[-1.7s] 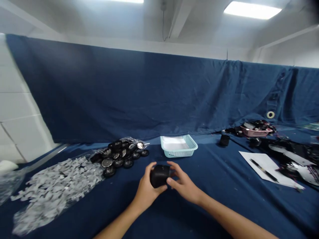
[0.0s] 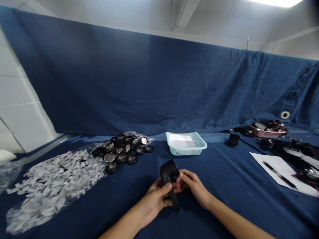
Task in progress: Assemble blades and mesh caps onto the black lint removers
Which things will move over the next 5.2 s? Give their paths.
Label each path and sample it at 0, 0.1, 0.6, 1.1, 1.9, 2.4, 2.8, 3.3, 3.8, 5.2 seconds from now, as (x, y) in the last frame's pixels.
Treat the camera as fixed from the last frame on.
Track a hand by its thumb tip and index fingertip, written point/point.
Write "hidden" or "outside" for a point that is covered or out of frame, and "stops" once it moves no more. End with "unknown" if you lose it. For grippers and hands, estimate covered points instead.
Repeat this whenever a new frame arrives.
black lint remover: (169, 181) (169, 181) (169, 181) (170, 180) (167, 179) (164, 179) (163, 179) (162, 180) (162, 179) (116, 174)
left hand: (171, 184)/(173, 179) (172, 187)/(172, 180) (171, 185)/(173, 180) (168, 179)/(172, 178) (161, 170)/(172, 180) (158, 170)/(169, 178) (157, 169)/(170, 179) (156, 169)/(168, 179) (155, 170)/(169, 179) (112, 159)/(134, 166)
right hand: (180, 173)/(175, 177) (180, 174)/(176, 179) (179, 174)/(177, 182) (180, 174)/(176, 181) (174, 186)/(172, 184) (173, 198)/(170, 193) (173, 191)/(168, 188) (173, 200)/(166, 195) (173, 198)/(166, 195) (185, 175)/(184, 173)

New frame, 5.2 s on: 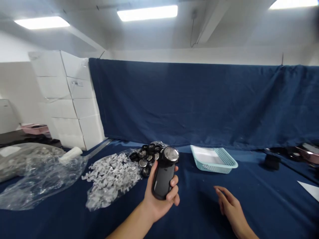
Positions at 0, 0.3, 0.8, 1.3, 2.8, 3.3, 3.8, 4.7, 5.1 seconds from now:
black lint remover: (164, 174) (154, 175) (155, 179) (141, 185) (128, 185) (129, 182) (130, 176) (128, 172) (130, 176)
left hand: (159, 162)/(178, 170) (158, 184)/(154, 169) (143, 184)/(151, 179) (137, 181)/(149, 181) (127, 170)/(140, 169) (128, 171)/(141, 173) (129, 172)/(137, 168) (127, 170)/(136, 166) (127, 169)/(138, 169)

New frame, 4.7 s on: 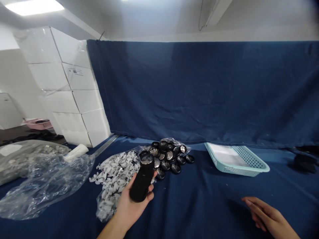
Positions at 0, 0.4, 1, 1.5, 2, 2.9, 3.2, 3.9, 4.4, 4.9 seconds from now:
black lint remover: (143, 177) (145, 182) (147, 179) (144, 181) (142, 187) (152, 197) (155, 196) (159, 188) (160, 189) (162, 195)
left hand: (141, 174)/(150, 169) (141, 174)/(154, 173) (150, 184)/(148, 173) (145, 177)/(150, 176) (145, 180)/(149, 184) (161, 202)/(157, 191) (162, 199)/(159, 187) (152, 182)/(159, 181) (157, 193)/(158, 174) (161, 196)/(161, 178)
right hand: (247, 201)/(242, 201) (248, 201)/(241, 201) (249, 202)/(243, 200) (248, 204)/(242, 201) (248, 202)/(242, 200) (252, 202)/(245, 195) (259, 198)/(252, 188) (263, 193)/(254, 184) (258, 192)/(245, 185) (254, 191)/(242, 185)

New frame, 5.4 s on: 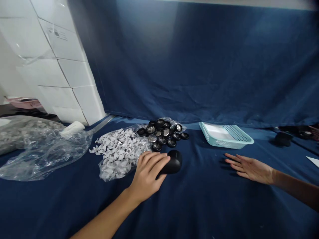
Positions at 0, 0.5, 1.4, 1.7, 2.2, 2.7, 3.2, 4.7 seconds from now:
black lint remover: (169, 164) (172, 162) (151, 158) (153, 159) (160, 161) (159, 159) (161, 158) (166, 164)
left hand: (164, 172)/(170, 159) (158, 171)/(170, 160) (153, 157)/(159, 152) (154, 160)/(161, 153) (154, 154)/(165, 153) (154, 154)/(165, 154) (154, 156)/(163, 157) (167, 176)/(164, 159)
right hand: (235, 157)/(226, 155) (235, 157)/(225, 155) (235, 156)/(225, 155) (235, 156)/(225, 155) (235, 156)/(225, 155) (234, 156)/(225, 154) (235, 156)/(225, 154) (222, 160)/(219, 158)

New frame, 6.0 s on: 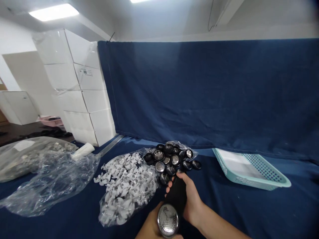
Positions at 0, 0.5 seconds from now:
left hand: outside/(178, 206) (176, 221)/(166, 192)

